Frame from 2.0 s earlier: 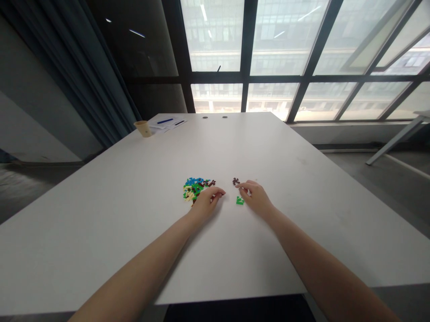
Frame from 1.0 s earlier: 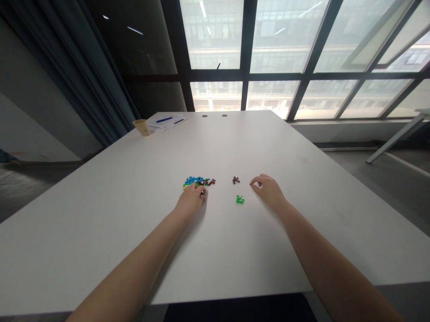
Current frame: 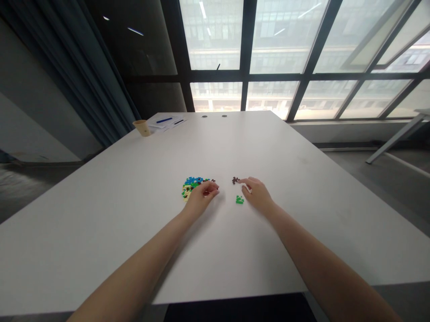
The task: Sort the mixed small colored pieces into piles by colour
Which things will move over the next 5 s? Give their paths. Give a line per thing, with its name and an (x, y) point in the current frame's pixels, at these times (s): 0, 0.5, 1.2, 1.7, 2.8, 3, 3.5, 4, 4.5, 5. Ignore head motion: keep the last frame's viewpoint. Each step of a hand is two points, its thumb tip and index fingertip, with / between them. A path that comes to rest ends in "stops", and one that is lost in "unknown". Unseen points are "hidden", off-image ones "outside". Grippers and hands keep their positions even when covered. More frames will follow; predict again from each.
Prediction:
small red piece: hidden hidden hidden hidden hidden hidden hidden hidden (223, 194) (237, 203)
small brown piece: (218, 191) (225, 196) (213, 212) (225, 199) (242, 180) (236, 179) hidden hidden hidden hidden
left hand: (219, 191)/(218, 189) (226, 198)/(222, 198) (218, 204)/(219, 203) (223, 201)/(224, 202) (196, 205)/(197, 199) (189, 200)/(195, 196) (187, 211)/(190, 209) (197, 192)/(201, 193) (222, 196)/(217, 188) (220, 196)/(218, 192)
right hand: (244, 187)/(238, 184) (229, 198)/(226, 197) (232, 199)/(229, 198) (236, 197)/(234, 196) (246, 179)/(244, 180) (238, 178)/(236, 179) (244, 189)/(241, 190) (250, 184)/(247, 185) (230, 198)/(224, 195) (238, 205)/(235, 206)

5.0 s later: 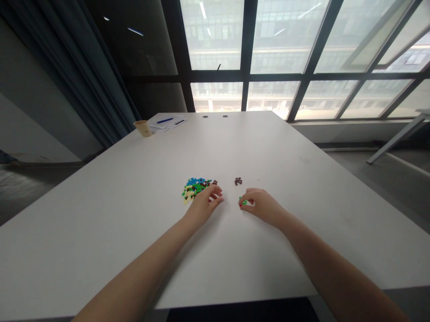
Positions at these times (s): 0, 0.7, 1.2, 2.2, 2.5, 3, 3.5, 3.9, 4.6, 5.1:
small red piece: (241, 206) (244, 222) stops
small brown piece: hidden hidden hidden (232, 203) (247, 186) (240, 182) hidden hidden hidden hidden
left hand: (223, 198)/(221, 194) (205, 197)/(209, 197) (206, 195)/(209, 197) (232, 203)/(229, 194) (214, 197)/(218, 193) (207, 193)/(210, 190) (205, 192)/(208, 186) (203, 190)/(207, 189) (205, 190)/(211, 189) (229, 197)/(227, 192)
right hand: (241, 207)/(239, 209) (254, 218)/(248, 219) (256, 214)/(242, 216) (234, 204)/(230, 203) (248, 187)/(245, 185) (243, 181)/(241, 180) (253, 193)/(247, 192) (254, 195)/(249, 195) (254, 195)/(248, 195) (248, 198)/(243, 198)

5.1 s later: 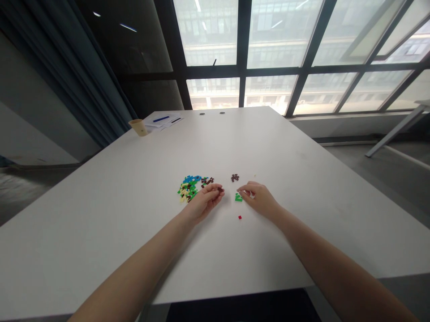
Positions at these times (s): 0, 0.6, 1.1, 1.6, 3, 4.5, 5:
small brown piece: (221, 190) (243, 213) (237, 204) (233, 200) (240, 177) hidden hidden
small brown piece: hidden hidden hidden hidden (204, 184) (224, 191) (241, 179)
left hand: (221, 192)/(220, 188) (229, 205)/(235, 204) (235, 208)/(238, 201) (234, 203)/(235, 196) (205, 188)/(208, 184) (221, 192)/(219, 189) (215, 190)/(217, 184)
right hand: (242, 193)/(237, 193) (243, 209)/(242, 208) (238, 205)/(237, 207) (235, 199)/(237, 209) (242, 177)/(242, 179) (229, 193)/(227, 191) (241, 181)/(243, 181)

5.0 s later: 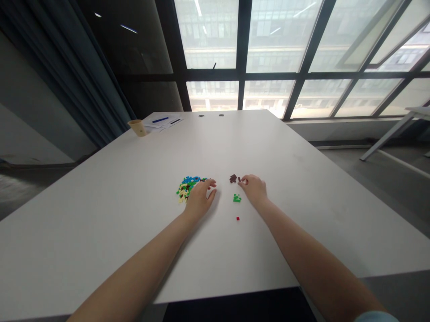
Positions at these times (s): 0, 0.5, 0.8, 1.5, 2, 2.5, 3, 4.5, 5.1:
small brown piece: hidden hidden hidden (213, 189) (219, 190) (221, 190) (223, 193) hidden hidden
small brown piece: hidden hidden hidden hidden hidden hidden hidden (221, 193) (244, 182)
left hand: (214, 191)/(216, 185) (203, 187)/(208, 180) (210, 189)/(213, 187) (209, 190)/(210, 191) (218, 189)/(220, 189) (220, 193)/(218, 185) (222, 194)/(220, 188) (220, 193)/(221, 187) (199, 183)/(201, 181)
right hand: (240, 182)/(241, 182) (243, 184)/(238, 179) (247, 183)/(243, 179) (244, 183)/(240, 181) (241, 184)/(237, 183) (228, 193)/(225, 192) (224, 195)/(223, 196) (225, 195)/(221, 191) (246, 181)/(244, 182)

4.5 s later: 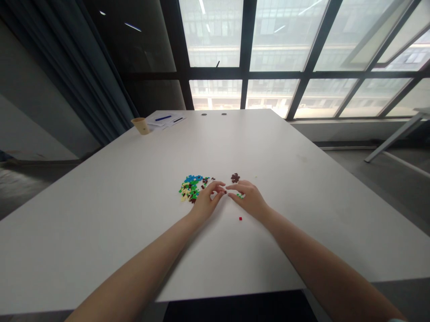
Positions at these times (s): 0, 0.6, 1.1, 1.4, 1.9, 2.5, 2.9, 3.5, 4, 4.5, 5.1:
small brown piece: (225, 192) (248, 181) (240, 180) hidden hidden hidden hidden hidden hidden hidden hidden
small brown piece: hidden hidden hidden hidden (209, 185) (223, 188) (232, 183) hidden hidden hidden hidden
tiny white piece: hidden hidden hidden hidden hidden hidden hidden hidden hidden (227, 193) (256, 182)
left hand: (224, 192)/(225, 186) (202, 182)/(204, 180) (212, 188)/(219, 180) (209, 186)/(215, 185) (208, 185)/(210, 187) (220, 190)/(222, 186) (219, 190)/(219, 183) (206, 188)/(213, 181) (210, 189)/(214, 191) (227, 193)/(220, 186) (221, 191)/(219, 186)
right hand: (229, 194)/(225, 190) (250, 180)/(248, 181) (248, 184)/(241, 182) (245, 185)/(239, 183) (243, 186)/(238, 182) (235, 190)/(230, 187) (236, 184)/(235, 184) (241, 178)/(238, 178) (258, 176)/(256, 176) (234, 194)/(230, 193) (257, 182)/(254, 183)

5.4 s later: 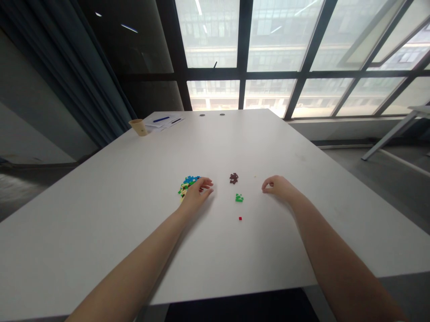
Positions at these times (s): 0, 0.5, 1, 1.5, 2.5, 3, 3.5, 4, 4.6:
tiny white piece: hidden hidden hidden (229, 191) (264, 191) hidden hidden hidden hidden
tiny dark piece: hidden hidden hidden hidden hidden hidden hidden (208, 184) (221, 191)
left hand: (212, 189)/(212, 184) (203, 188)/(207, 184) (212, 188)/(215, 190) (228, 193)/(230, 193) (206, 180)/(204, 177) (205, 186)/(208, 185) (205, 187)/(208, 188) (206, 187)/(211, 186) (220, 192)/(221, 184)
right hand: (264, 190)/(263, 191) (266, 179)/(262, 179) (262, 176)/(258, 176) (241, 186)/(235, 186) (267, 191)/(265, 189) (266, 182)/(265, 183) (265, 180)/(264, 181) (264, 179)/(263, 181) (244, 188)/(241, 188)

